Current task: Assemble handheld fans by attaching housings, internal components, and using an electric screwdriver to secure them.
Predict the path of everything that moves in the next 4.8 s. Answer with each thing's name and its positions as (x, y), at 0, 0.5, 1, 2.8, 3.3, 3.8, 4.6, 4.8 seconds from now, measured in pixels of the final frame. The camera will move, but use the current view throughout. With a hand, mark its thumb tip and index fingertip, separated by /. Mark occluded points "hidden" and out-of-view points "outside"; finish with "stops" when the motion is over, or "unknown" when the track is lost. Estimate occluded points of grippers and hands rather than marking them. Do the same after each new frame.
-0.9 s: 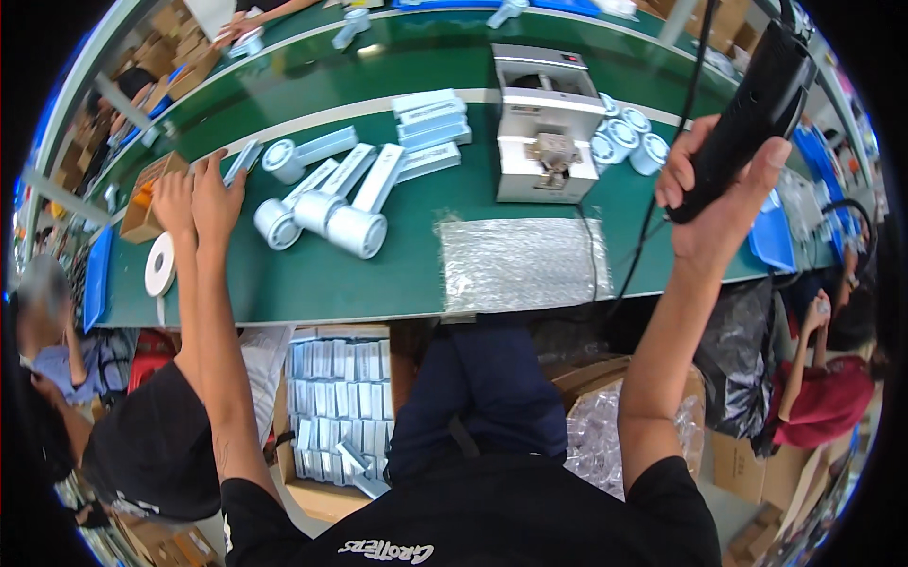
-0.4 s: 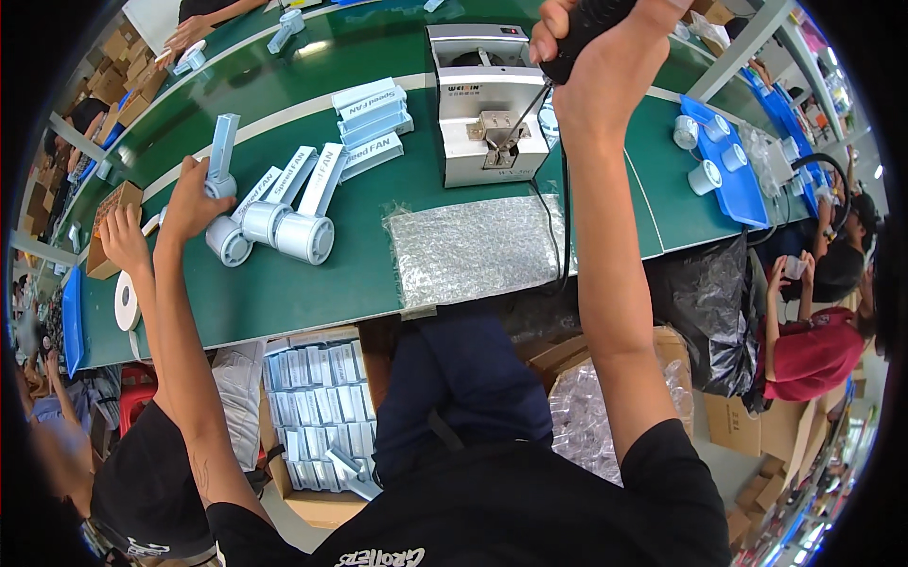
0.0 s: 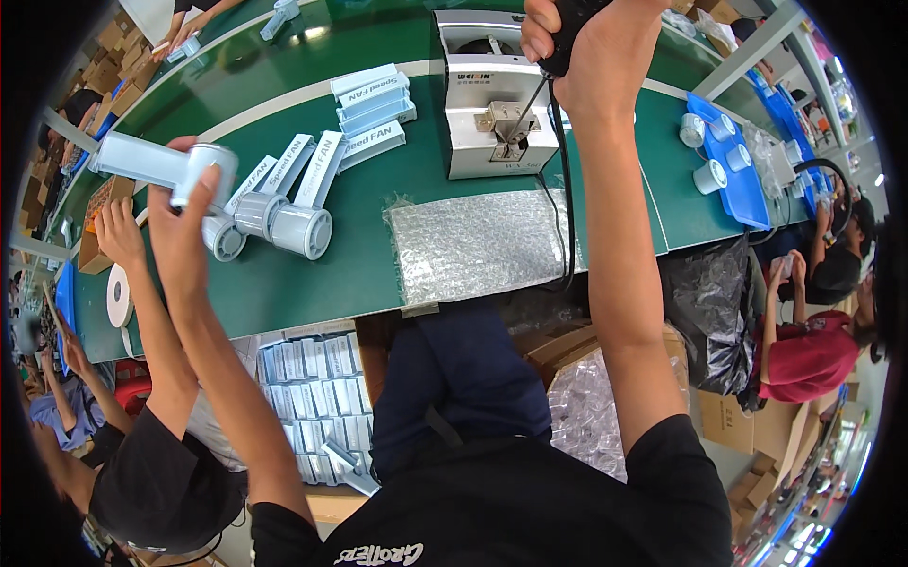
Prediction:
black electric screwdriver: (570, 26) (701, 90) (589, 55) (619, 60) (508, 66) (624, 37) (649, 57) (556, 67)
light blue handheld fan: (173, 169) (447, 178) (454, 177) (451, 174) (451, 175) (447, 174) (455, 169) (447, 172)
left hand: (221, 171)/(200, 144) (471, 218)/(432, 165) (474, 224)/(441, 165) (474, 219)/(436, 166) (473, 220)/(434, 165) (470, 219)/(433, 165) (476, 216)/(438, 161) (473, 219)/(431, 165)
right hand: outside (811, 89)/(651, 38) (753, 72)/(548, 17) (773, 29)/(547, 11) outside/(468, 31) (754, 27)/(563, 6) (758, 60)/(607, 24) (741, 23)/(482, 7)

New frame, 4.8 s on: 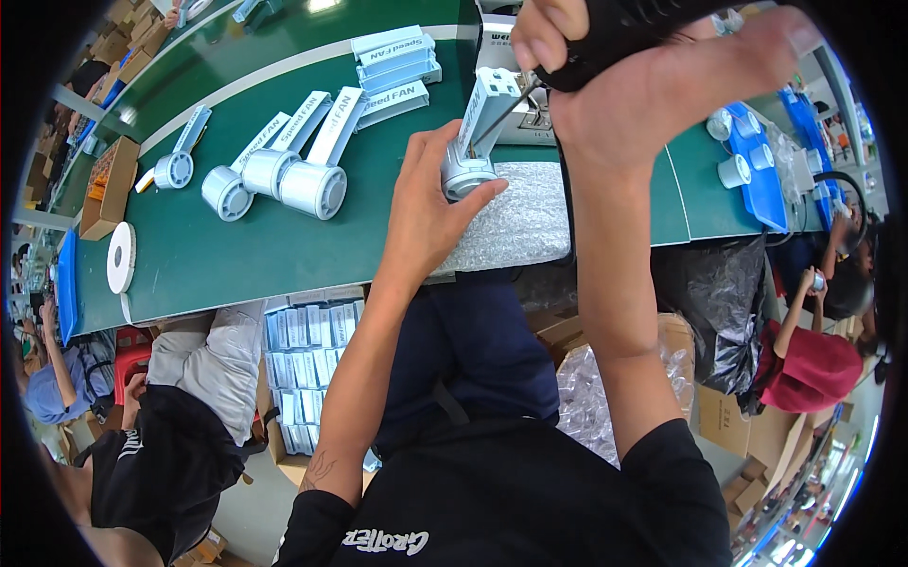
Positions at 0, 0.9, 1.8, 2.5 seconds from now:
black electric screwdriver: (631, 28) (539, 33) (729, 62) (700, 7)
light blue handheld fan: (477, 136) (477, 137) (164, 111) (199, 183)
left hand: (502, 187)/(461, 128) (502, 189)/(467, 128) (167, 111)/(166, 121) (213, 202)/(184, 188)

